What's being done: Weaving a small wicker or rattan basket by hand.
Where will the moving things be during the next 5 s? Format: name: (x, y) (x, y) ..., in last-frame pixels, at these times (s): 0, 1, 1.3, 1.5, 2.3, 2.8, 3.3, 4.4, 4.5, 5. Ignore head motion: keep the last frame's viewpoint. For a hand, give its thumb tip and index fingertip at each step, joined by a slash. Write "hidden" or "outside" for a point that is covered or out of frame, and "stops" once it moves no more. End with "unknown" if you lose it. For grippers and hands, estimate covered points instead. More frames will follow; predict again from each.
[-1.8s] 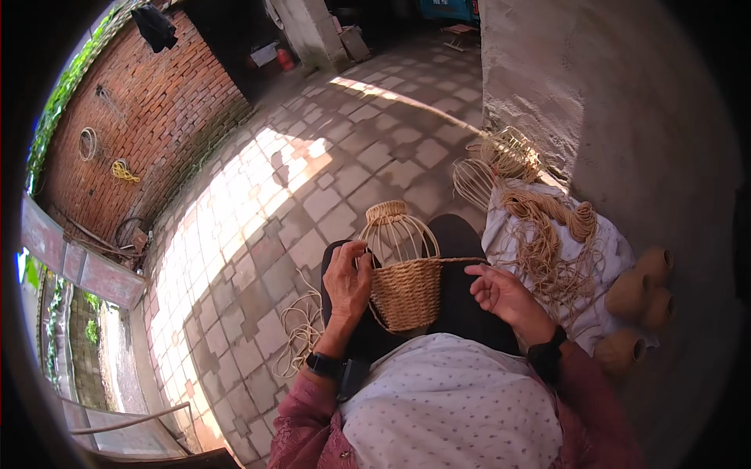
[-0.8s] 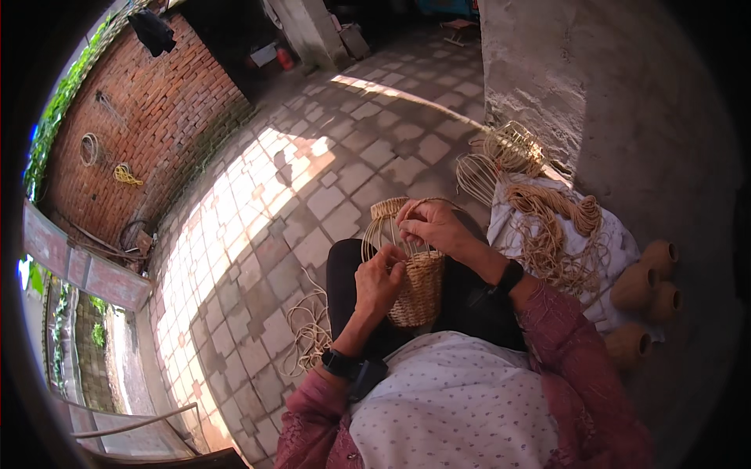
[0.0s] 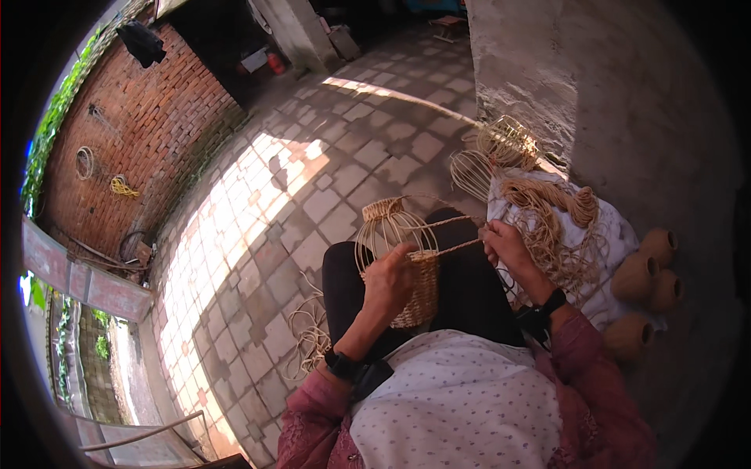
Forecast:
twisted weaving strand: (460, 246) (412, 200) (443, 230) (445, 231) (403, 217) (424, 235) (423, 223) (455, 250) (438, 247) (471, 253)
left hand: (408, 264)/(412, 248) (384, 255)/(379, 260) (372, 254)/(374, 258) (364, 248)/(362, 244) (376, 247)/(387, 242) (401, 250)/(399, 245) (406, 243)/(407, 238) stops
right hand: (480, 232)/(483, 239) (387, 234)/(386, 223) (457, 234)/(463, 231) (462, 241)/(468, 243) (420, 229)/(424, 223) (436, 237)/(439, 233) (426, 232)/(435, 229) (456, 228)/(463, 210) (435, 234)/(441, 231) (519, 267)/(521, 262)

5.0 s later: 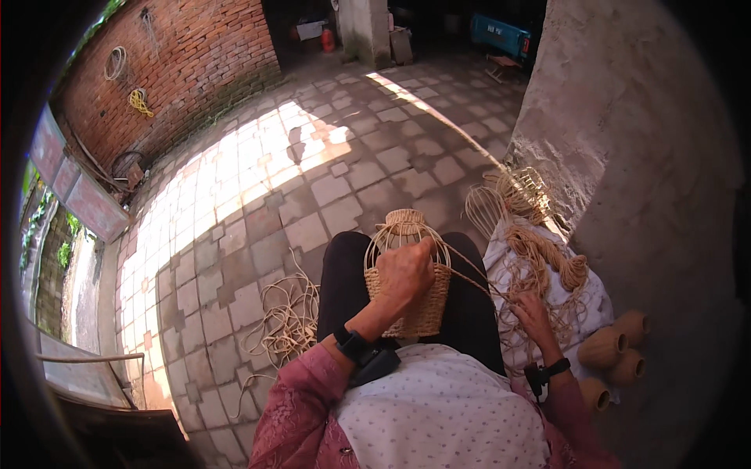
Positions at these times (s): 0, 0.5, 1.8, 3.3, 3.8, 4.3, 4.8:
twisted weaving strand: (473, 281) (423, 227) (455, 314) (439, 274) (456, 292) (446, 280) (473, 267)
left hand: (426, 255)/(429, 253) (433, 258)/(436, 255) (413, 257)/(407, 249) (411, 255)/(413, 249) (413, 259)/(414, 253) stops
right hand: (513, 307)/(516, 303) (421, 222)/(426, 222) (431, 239)/(432, 228) (453, 256)/(460, 278) (437, 229)/(436, 232) (445, 251)/(447, 240) (493, 305)/(487, 307)

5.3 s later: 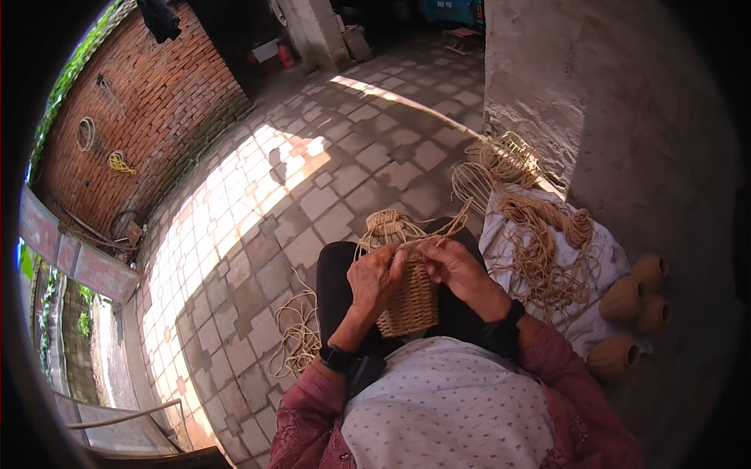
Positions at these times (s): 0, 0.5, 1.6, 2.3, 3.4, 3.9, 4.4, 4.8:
twisted weaving strand: (449, 229) (481, 261) (347, 258) (471, 257) (468, 262) (465, 264) (476, 248) (459, 214)
left hand: (406, 251)/(396, 255) (401, 253)/(391, 245) (334, 258)/(332, 246) (180, 290)/(167, 284) (406, 254)/(416, 245) (405, 255)/(411, 248) (386, 263)/(389, 265) (394, 268)/(390, 275)
right hand: (428, 250)/(420, 251) (600, 253)/(593, 247) (436, 268)/(442, 265) (583, 257)/(586, 256) (509, 249)/(510, 247) (491, 253)/(494, 258) (450, 246)/(438, 256) (431, 223)/(424, 225)

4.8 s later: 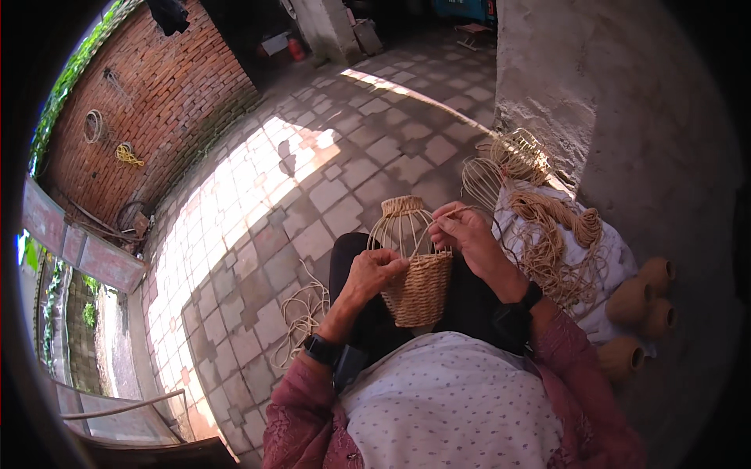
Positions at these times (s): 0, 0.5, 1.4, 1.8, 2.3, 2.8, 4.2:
twisted weaving strand: (472, 209) (454, 214) (400, 214) (449, 237) (448, 223) (414, 215) (475, 268)
left hand: (404, 261)/(401, 268) (402, 265)/(396, 268) (393, 248)/(393, 242) (384, 250)/(384, 247) (417, 247)/(423, 235) (392, 248)/(388, 242) (426, 254)/(430, 245)
right hand: (443, 216)/(437, 218) (418, 242)/(418, 237) (423, 224)/(423, 216) (468, 242)/(468, 234) (462, 232)/(463, 234) (432, 233)/(435, 226) (511, 279)/(516, 280)

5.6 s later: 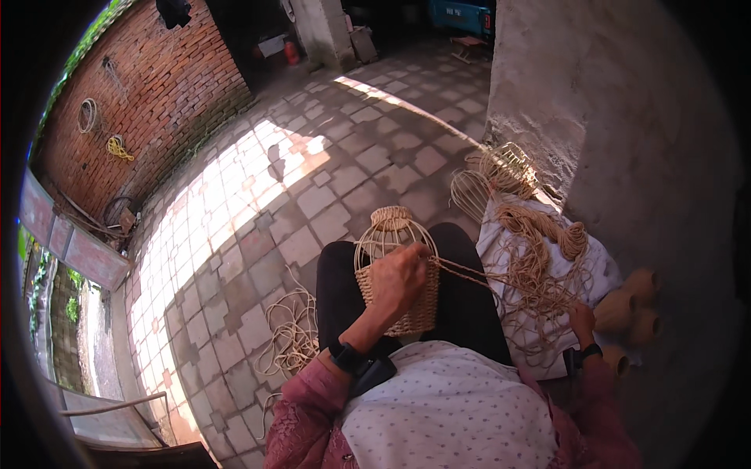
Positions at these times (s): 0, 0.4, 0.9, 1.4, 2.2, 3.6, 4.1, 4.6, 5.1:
twisted weaving strand: (479, 277) (438, 262) (485, 276) (468, 269) (473, 237) (441, 243) (467, 261) (463, 246) (420, 281)
left hand: (425, 260)/(426, 255) (421, 261)/(422, 255) (422, 258)/(423, 251) (389, 253)/(389, 254) (392, 259)/(385, 261) (397, 260)/(394, 267) (386, 266)/(386, 272) (386, 265)/(382, 274) (396, 269)/(373, 279)
right hand: (566, 309)/(569, 310) (450, 260)/(455, 256) (595, 310)/(599, 311) (457, 285)/(437, 289) (455, 234)/(442, 242) (457, 225)/(451, 216) (444, 274)/(434, 283) (450, 253)/(437, 258) (401, 243)/(399, 233)

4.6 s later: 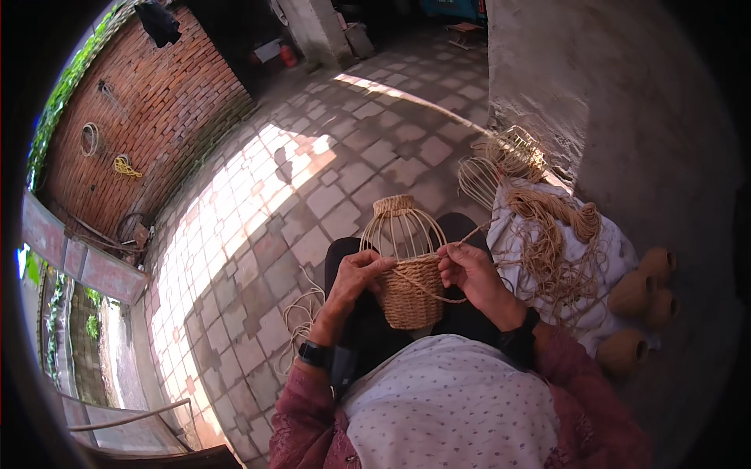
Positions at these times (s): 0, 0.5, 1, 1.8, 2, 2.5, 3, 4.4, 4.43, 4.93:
twisted weaving strand: (467, 237) (426, 274) (457, 272) (443, 284) (418, 215) (454, 289) (455, 291) (466, 292) stops
left hand: (391, 260)/(387, 270) (401, 264)/(380, 275) (387, 250)/(381, 239) (402, 262)/(390, 267) (402, 261)/(387, 268) (409, 257)/(410, 249) (412, 257)/(417, 250) (415, 263)/(421, 253) (416, 263)/(421, 253) (424, 261)/(428, 243)
right hand: (454, 245)/(442, 250) (404, 237)/(402, 227) (467, 248)/(464, 256) (408, 222)/(407, 221) (404, 237)/(404, 225) (454, 256)/(452, 259) (435, 241)/(433, 232) (448, 242)/(447, 243) (449, 243)/(448, 244) (448, 241)/(449, 237)

